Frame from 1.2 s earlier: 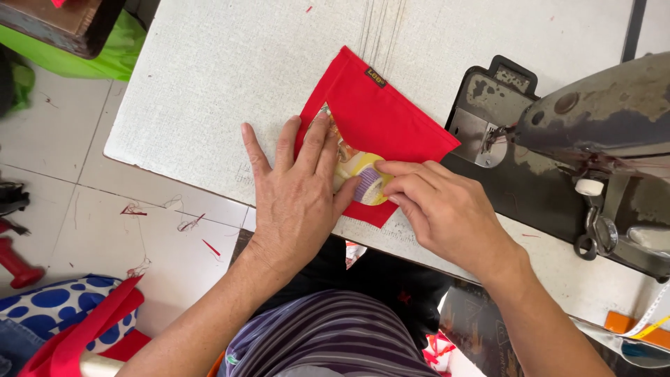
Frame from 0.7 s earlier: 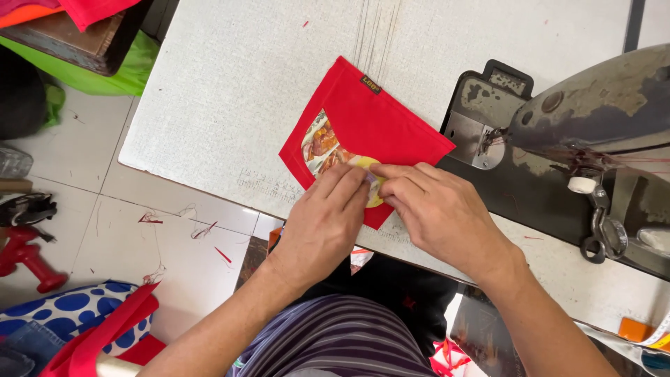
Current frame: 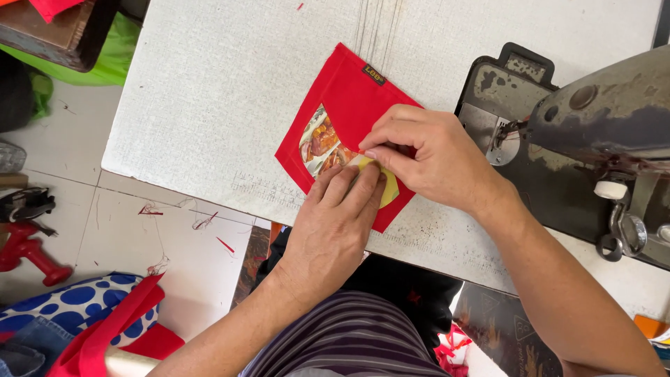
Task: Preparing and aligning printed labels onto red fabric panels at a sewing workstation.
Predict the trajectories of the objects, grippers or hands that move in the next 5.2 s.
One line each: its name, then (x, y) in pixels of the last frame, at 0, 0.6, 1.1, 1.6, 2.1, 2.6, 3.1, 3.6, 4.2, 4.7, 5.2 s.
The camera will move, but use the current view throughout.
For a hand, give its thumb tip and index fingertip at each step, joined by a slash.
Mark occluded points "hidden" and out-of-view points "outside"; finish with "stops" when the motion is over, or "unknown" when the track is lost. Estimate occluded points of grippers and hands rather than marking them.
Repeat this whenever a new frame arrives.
red fabric pocket panel with logo tag: (354, 128) (354, 128) (354, 128) (354, 128) (354, 128) (354, 128) (354, 128) (354, 128) (369, 141) (377, 127) (391, 102)
curved printed paper template: (337, 159) (339, 159) (338, 159) (339, 161) (338, 159) (338, 160) (339, 158) (339, 158) (350, 163) (357, 155) (372, 130)
small orange-red tailor's chalk: hidden hidden hidden (402, 164) (391, 164) (397, 173) hidden hidden hidden (538, 230) (538, 230)
left hand: (364, 203)/(383, 171) (365, 209)/(385, 171) (367, 209)/(387, 170) (370, 207)/(388, 174) (367, 209)/(386, 169) (368, 207)/(386, 170) (373, 209)/(388, 170) (369, 206)/(389, 172) (383, 202)/(388, 189) outside outside
right hand: (368, 151)/(360, 149) (383, 152)/(379, 157) (401, 163)/(393, 173) (408, 167)/(400, 171) (395, 163)/(389, 166) (407, 178)/(395, 184) (414, 192)/(404, 199) (433, 240)/(429, 249) (496, 210)/(500, 195) (390, 168)/(413, 144) (407, 140)/(422, 132)

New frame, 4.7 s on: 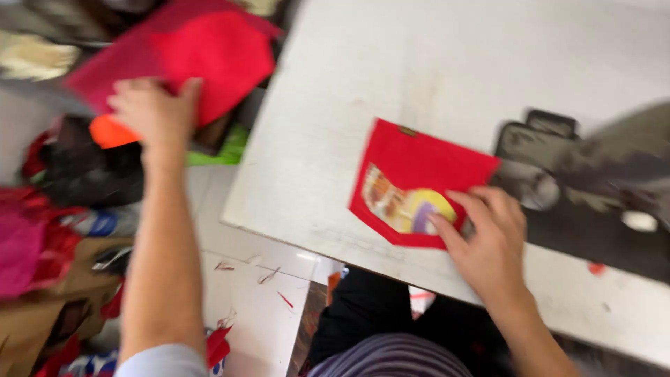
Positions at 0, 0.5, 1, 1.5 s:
red fabric pocket panel with logo tag: (419, 182) (425, 160) (430, 154) (380, 139)
curved printed paper template: (404, 205) (416, 185) (415, 180) (529, 239)
plain red fabric piece: (215, 58) (200, 94) (448, 304) (383, 253)
left hand: (198, 83)/(151, 85) (186, 117)/(176, 115) (398, 247)/(401, 233) (347, 217)/(348, 217)
right hand: (434, 214)/(452, 194) (446, 191)/(459, 184) (455, 188)/(460, 186) (590, 256)/(592, 252)

